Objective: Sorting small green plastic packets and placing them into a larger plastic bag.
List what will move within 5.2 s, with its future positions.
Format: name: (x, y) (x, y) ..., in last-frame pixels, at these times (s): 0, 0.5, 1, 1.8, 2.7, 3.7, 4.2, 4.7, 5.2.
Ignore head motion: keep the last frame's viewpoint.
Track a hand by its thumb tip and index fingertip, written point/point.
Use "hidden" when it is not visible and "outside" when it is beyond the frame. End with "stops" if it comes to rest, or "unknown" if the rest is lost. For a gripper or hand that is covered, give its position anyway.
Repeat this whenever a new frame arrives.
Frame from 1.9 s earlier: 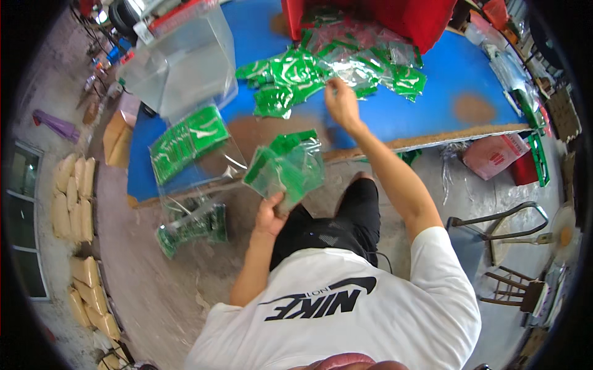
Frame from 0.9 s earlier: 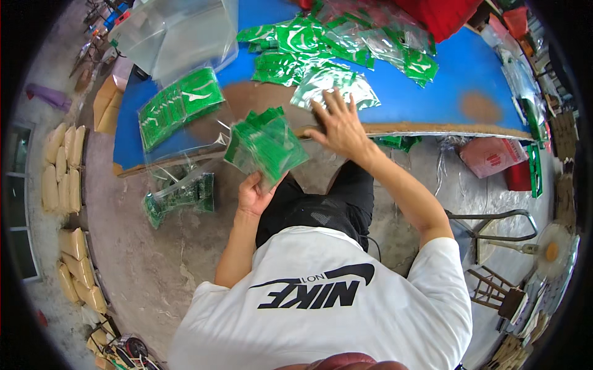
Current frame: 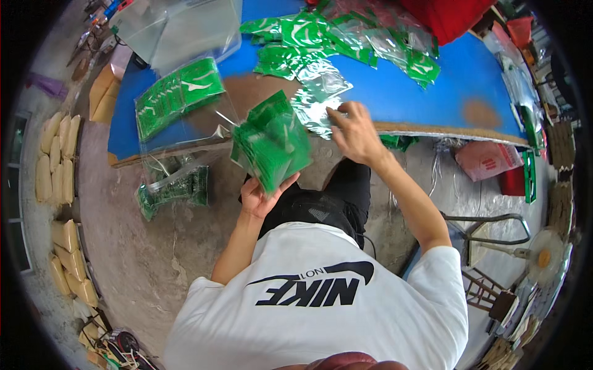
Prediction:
stack of green packets: (271, 143) (268, 145) (286, 113) (298, 84) (309, 84) (309, 82) (313, 91) (306, 132) (300, 161)
left hand: (258, 175)/(273, 152) (249, 174)/(263, 159) (270, 140)/(277, 123) (308, 105)/(269, 54) (313, 116)/(290, 67) (304, 106)/(302, 81) (307, 119)/(291, 80) (280, 128)/(268, 103) (262, 131)/(241, 110)
right hand: (334, 127)/(331, 110) (330, 135)/(325, 118) (374, 67)/(384, 55) (303, 113)/(314, 70) (309, 117)/(314, 77) (323, 90)/(332, 70) (315, 108)/(332, 52) (307, 148)/(308, 108) (296, 156)/(293, 138)

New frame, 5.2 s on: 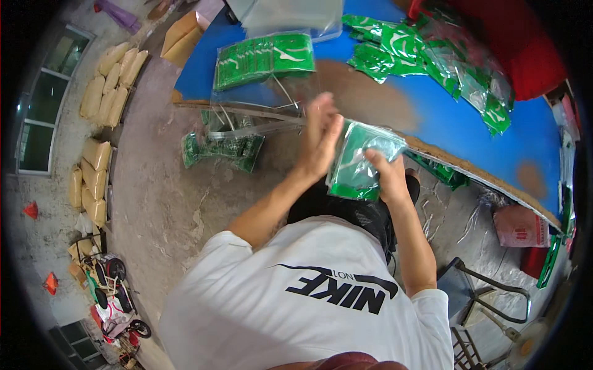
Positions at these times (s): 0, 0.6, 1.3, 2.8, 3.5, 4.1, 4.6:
stack of green packets: (365, 161) (288, 133) (283, 87) hidden hidden hidden hidden
large clear plastic bag of packets: (264, 72) (272, 67) (305, 80) (355, 116) (358, 113) (357, 109) (355, 114)
left hand: (341, 120)/(326, 94) (259, 82)/(259, 76) (303, 48)/(301, 45) (328, 108)/(311, 77) (332, 105)/(325, 71) (326, 101)/(321, 87) (319, 115)/(313, 94)
right hand: (365, 155)/(365, 138) (289, 119)/(286, 117) (276, 41)/(273, 52) (378, 95)/(373, 112) (367, 115)/(373, 127) (347, 121)/(357, 135) (346, 144)/(348, 148)

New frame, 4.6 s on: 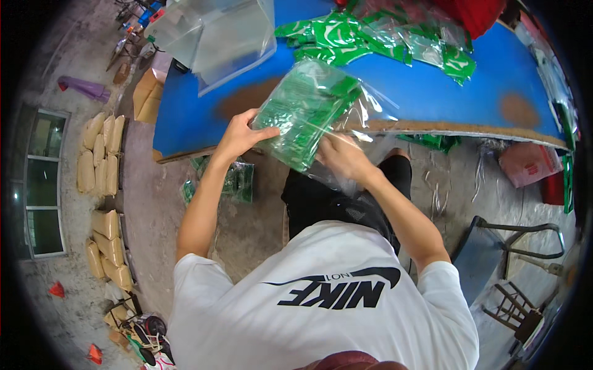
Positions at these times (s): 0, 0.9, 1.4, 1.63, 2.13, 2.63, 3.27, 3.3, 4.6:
large clear plastic bag of packets: (315, 118) (288, 122) (286, 123) (288, 122) (291, 124) (291, 123) (290, 124) (290, 124) (277, 116)
left hand: (279, 133)/(270, 114) (281, 94)/(265, 77) (261, 84)/(260, 88) (260, 84)/(260, 85) (268, 94)/(263, 83) (279, 105)/(277, 80) (272, 114)/(271, 82) (272, 115)/(271, 82) (276, 142)/(265, 95)
right hand: (313, 150)/(319, 153) (312, 108)/(312, 125) (311, 108)/(308, 125) (314, 105)/(313, 122) (328, 94)/(326, 107) (323, 91)/(324, 110) (315, 98)/(319, 114) (314, 97)/(319, 112) (301, 55)/(305, 21)

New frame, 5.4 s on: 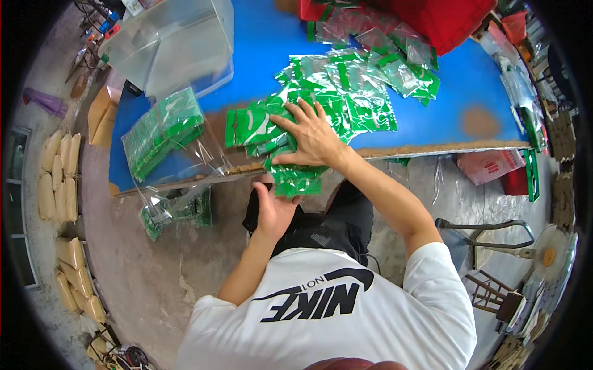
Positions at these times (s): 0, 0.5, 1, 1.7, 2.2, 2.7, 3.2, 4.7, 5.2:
bunch of loose green packets: (283, 141) (301, 165) (301, 84) (304, 82) (330, 71) (339, 73) (339, 73) hidden hidden
stack of green packets: hidden hidden hidden hidden hidden hidden hidden (324, 174) (348, 179)
left hand: (260, 182)/(288, 171) (264, 156)/(298, 144) (289, 35)/(331, 69) (301, 113)/(277, 71) (321, 99)/(283, 69) (341, 107)/(323, 70) (357, 117)/(352, 93) (330, 188)/(326, 178) (327, 171)/(343, 175)
right hand: (276, 160)/(274, 113) (287, 165)/(284, 126) (324, 56)/(285, 62) (321, 88)/(333, 67) (378, 63)/(391, 48) (400, 89)/(420, 77) (400, 139)/(422, 116) (394, 108)/(404, 92) (401, 169)/(392, 154)

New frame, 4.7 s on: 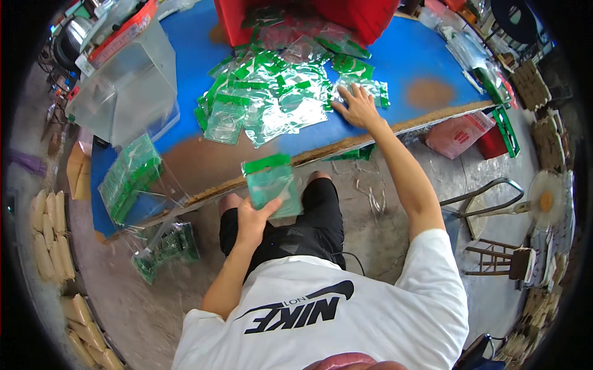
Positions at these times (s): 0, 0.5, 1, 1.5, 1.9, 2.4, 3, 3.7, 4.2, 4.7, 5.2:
stack of green packets: (271, 185) (295, 185) (261, 189) (268, 195) (257, 181) (238, 197) (220, 194) (225, 189) (207, 200) (218, 201) (218, 193)
left hand: (279, 198)/(276, 188) (271, 182)/(291, 182) (267, 207)/(264, 188) (272, 213)/(271, 195) (261, 201)/(263, 182) (237, 209)/(239, 195) (225, 210)/(224, 198) (233, 206)/(231, 193) (218, 212)/(215, 198) (226, 216)/(223, 203) (223, 213)/(221, 199)
right hand: (334, 106)/(342, 88) (345, 163)/(328, 150) (339, 75)/(348, 58) (361, 140)/(363, 118) (300, 154)/(297, 141) (235, 163)/(244, 173) (237, 139)/(240, 120) (239, 131)/(238, 111) (240, 186)/(227, 172) (219, 154)/(214, 146) (239, 126)/(249, 104)

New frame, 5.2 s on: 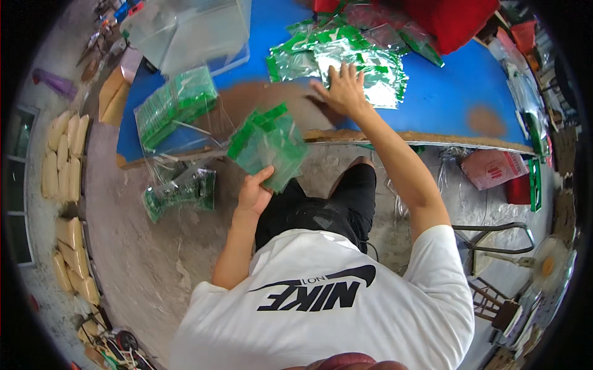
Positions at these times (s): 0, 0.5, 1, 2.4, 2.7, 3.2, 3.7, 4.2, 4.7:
stack of green packets: (267, 147) (259, 155) (268, 144) (291, 148) (293, 150) (271, 154) (249, 154) (244, 153) (260, 147)
left hand: (267, 169)/(267, 154) (259, 177)/(263, 162) (264, 167)/(277, 149) (290, 168)/(296, 154) (287, 170)/(293, 157) (271, 173)/(275, 158) (247, 178)/(250, 162) (249, 178)/(252, 162) (267, 164)/(272, 149)
right hand: (309, 88)/(323, 71) (301, 140)/(314, 115) (310, 133)/(308, 131) (337, 140)/(337, 131) (364, 105)/(384, 94) (317, 137)/(303, 130) (281, 112)/(278, 97) (284, 129)/(276, 121) (315, 126)/(315, 118)

